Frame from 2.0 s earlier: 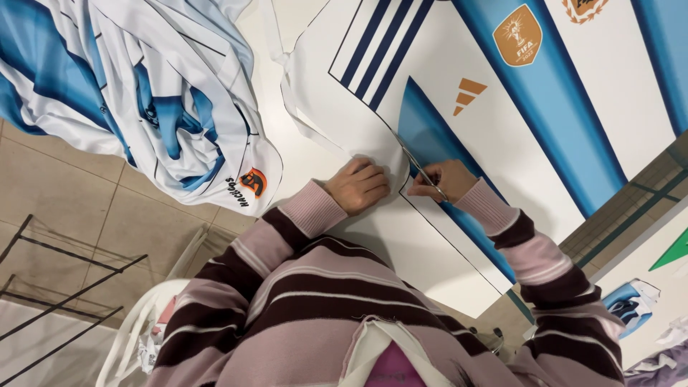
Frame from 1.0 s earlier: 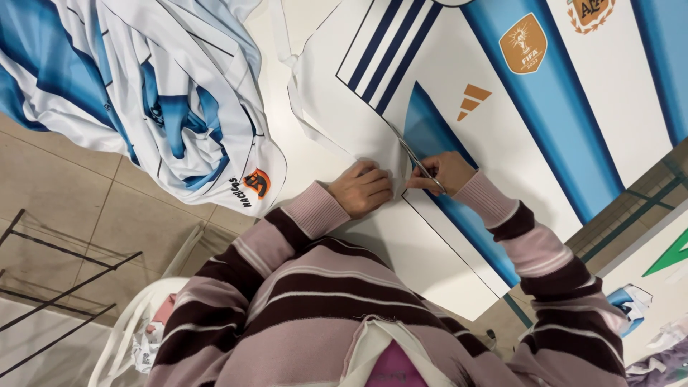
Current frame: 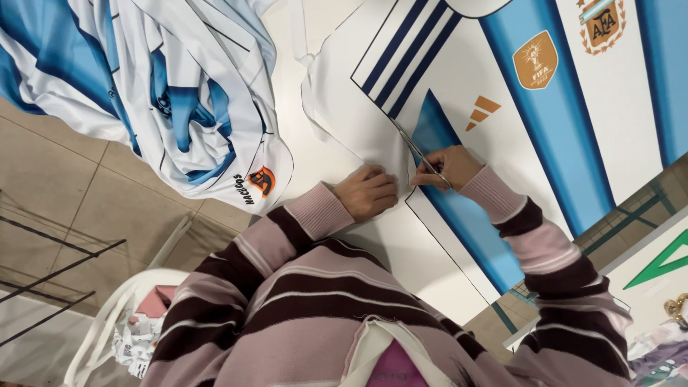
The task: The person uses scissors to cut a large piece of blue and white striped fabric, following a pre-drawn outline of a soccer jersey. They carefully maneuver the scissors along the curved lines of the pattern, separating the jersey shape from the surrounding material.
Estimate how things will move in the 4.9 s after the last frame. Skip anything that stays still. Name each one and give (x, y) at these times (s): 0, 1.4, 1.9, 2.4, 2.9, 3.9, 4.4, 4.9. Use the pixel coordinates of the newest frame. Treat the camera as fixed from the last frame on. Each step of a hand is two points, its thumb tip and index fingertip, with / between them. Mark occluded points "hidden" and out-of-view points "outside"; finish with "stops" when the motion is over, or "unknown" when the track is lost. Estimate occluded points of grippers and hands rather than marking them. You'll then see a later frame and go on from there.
metal scissors: (423, 158) (424, 152) (429, 151) (421, 141) (421, 138) (410, 126) (399, 116) (406, 130)
blue and white jersey-print fabric panel: (540, 134) (547, 133) (552, 129) stops
left hand: (393, 201)/(394, 198) (386, 184)/(373, 137) (388, 186)/(375, 140) (388, 186)/(376, 139) (388, 186)/(376, 139) (388, 185)/(376, 139) (390, 186)/(377, 140) (361, 153)/(363, 136)
right hand: (411, 183)/(425, 183) (413, 180)/(427, 175) (417, 177)/(434, 179) (407, 169)/(424, 165) (409, 167)/(428, 165) (398, 154)/(417, 154) (387, 147)/(403, 142) (395, 161)/(402, 150)

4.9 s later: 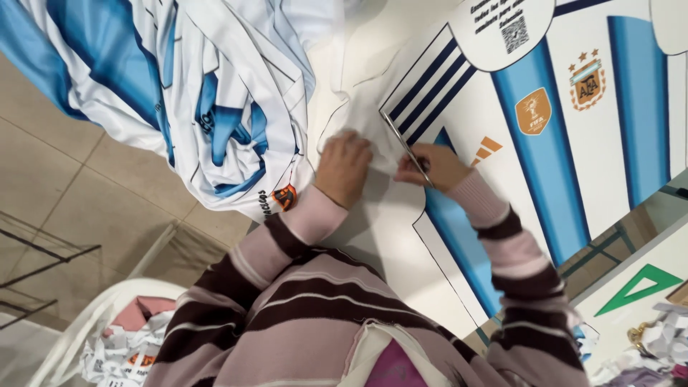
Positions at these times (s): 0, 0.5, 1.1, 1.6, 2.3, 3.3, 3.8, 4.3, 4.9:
metal scissors: (409, 152) (436, 245) (381, 239) (325, 191) (328, 168) (328, 169) (334, 158) (335, 158) (343, 149)
blue and white jersey-print fabric panel: (543, 156) (533, 171) (499, 172) (496, 174) (482, 171) stops
left hand: (366, 170)/(369, 155) (344, 140)/(349, 99) (311, 129)/(296, 92) (343, 143)/(331, 132) (341, 126)/(331, 124) (337, 127)/(326, 126) (339, 128)/(330, 128) stops
right hand: (397, 180)/(404, 170) (421, 241)/(445, 237) (369, 242)/(377, 231) (311, 203)/(307, 197) (311, 170)/(310, 179) (312, 170)/(308, 183) (316, 158)/(312, 173) (315, 159)/(313, 176) (326, 146)/(321, 166)

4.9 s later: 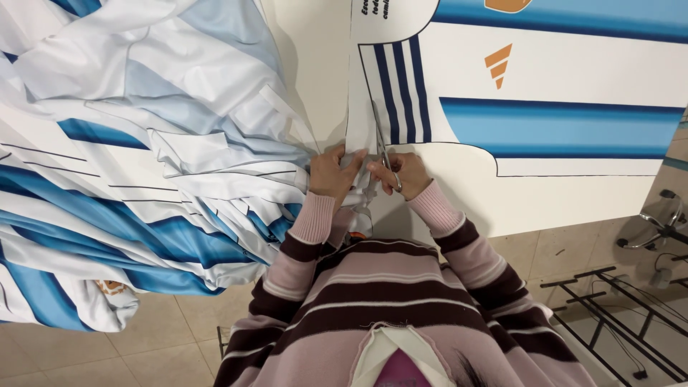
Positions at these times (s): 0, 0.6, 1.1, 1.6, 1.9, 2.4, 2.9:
metal scissors: (385, 154) (384, 147) (384, 137) (383, 132) (382, 127) (384, 124) (385, 112)
right hand: (368, 166)/(378, 180) (370, 165)/(382, 175) (369, 150)/(381, 165) (367, 152)/(384, 166) (366, 141)/(379, 158) (367, 140)/(380, 153) (363, 125)/(382, 142)

